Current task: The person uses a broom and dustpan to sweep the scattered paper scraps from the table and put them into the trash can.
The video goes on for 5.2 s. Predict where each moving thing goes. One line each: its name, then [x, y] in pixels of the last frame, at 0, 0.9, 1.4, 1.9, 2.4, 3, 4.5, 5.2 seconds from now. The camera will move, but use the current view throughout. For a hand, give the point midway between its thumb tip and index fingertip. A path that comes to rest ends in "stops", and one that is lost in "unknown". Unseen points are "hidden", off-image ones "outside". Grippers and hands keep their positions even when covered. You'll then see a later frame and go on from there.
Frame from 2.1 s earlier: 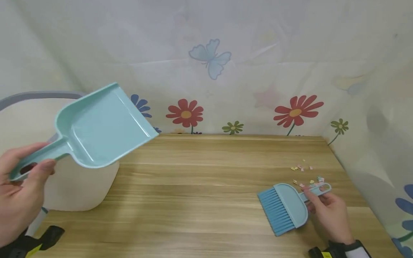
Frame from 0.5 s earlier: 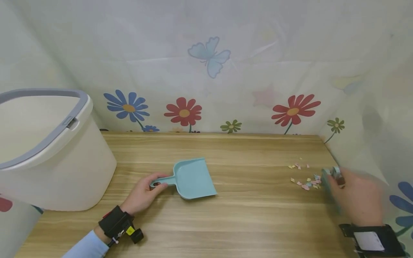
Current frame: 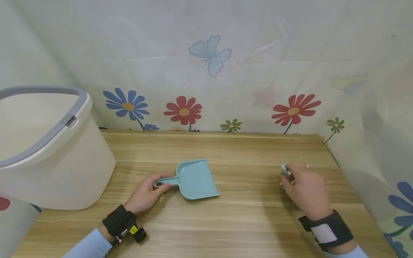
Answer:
light blue dustpan: [195, 180] [196, 180] [196, 180] [196, 180] [197, 183] [197, 184] [202, 187] [197, 185]
light blue hand broom: [285, 173] [244, 164] [233, 161] [230, 172] [249, 168] [234, 180] [229, 172] [236, 174]
pile of colorful paper scraps: [273, 179] [230, 176] [231, 177] [233, 181] [233, 182] [227, 181] [202, 189] [197, 187]
right hand: [283, 172] [248, 155] [239, 160] [242, 171] [251, 159] [229, 168] [232, 159] [236, 160]

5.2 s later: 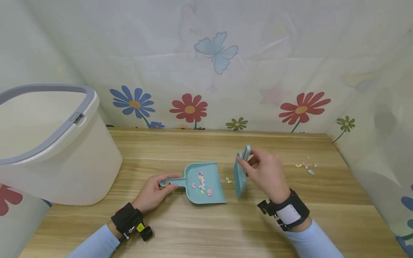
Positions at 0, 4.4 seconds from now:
light blue hand broom: [241, 173] [252, 176]
right hand: [242, 159] [252, 162]

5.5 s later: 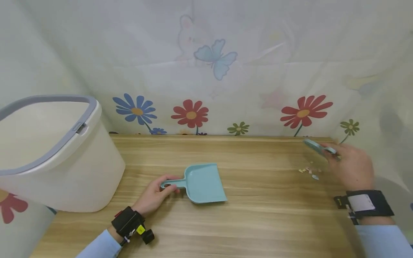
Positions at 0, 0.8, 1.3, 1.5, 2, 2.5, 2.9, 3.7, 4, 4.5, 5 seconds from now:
light blue dustpan: [202, 183] [203, 183] [203, 183] [203, 183] [203, 183] [203, 183] [203, 185] [203, 187] [203, 187] [202, 185] [179, 168]
light blue hand broom: [317, 148] [281, 165] [246, 164] [247, 154] [242, 166] [245, 177] [268, 170] [229, 181] [228, 170] [249, 173] [274, 186]
pile of colorful paper scraps: [310, 172] [267, 176] [241, 178] [239, 179] [240, 180] [240, 185] [240, 185] [222, 185] [191, 188] [191, 187] [166, 172]
left hand: [182, 180] [183, 180] [183, 180] [184, 180] [184, 180] [184, 180] [185, 181] [185, 183] [185, 183] [183, 181] [155, 171]
right hand: [320, 149] [285, 167] [252, 155] [252, 149] [255, 168] [261, 173] [271, 161] [232, 164] [238, 154] [258, 158] [286, 170]

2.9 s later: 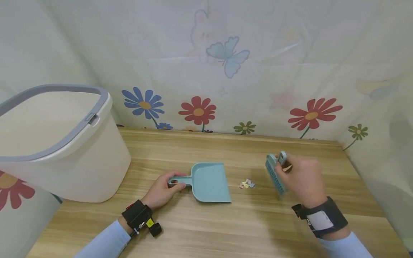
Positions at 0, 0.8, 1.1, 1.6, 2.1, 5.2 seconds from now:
light blue dustpan: [208, 183] [208, 185] [208, 184] [207, 182] [186, 164] hidden
light blue hand broom: [276, 171] [235, 180] [235, 169] [256, 173] [280, 186] [285, 204]
pile of colorful paper scraps: [247, 184] [228, 184] [196, 185] [196, 184] [173, 168] hidden
left hand: [190, 178] [191, 179] [191, 179] [189, 177] [163, 167] unknown
right hand: [279, 162] [240, 163] [246, 154] [266, 158] [293, 171] [301, 189]

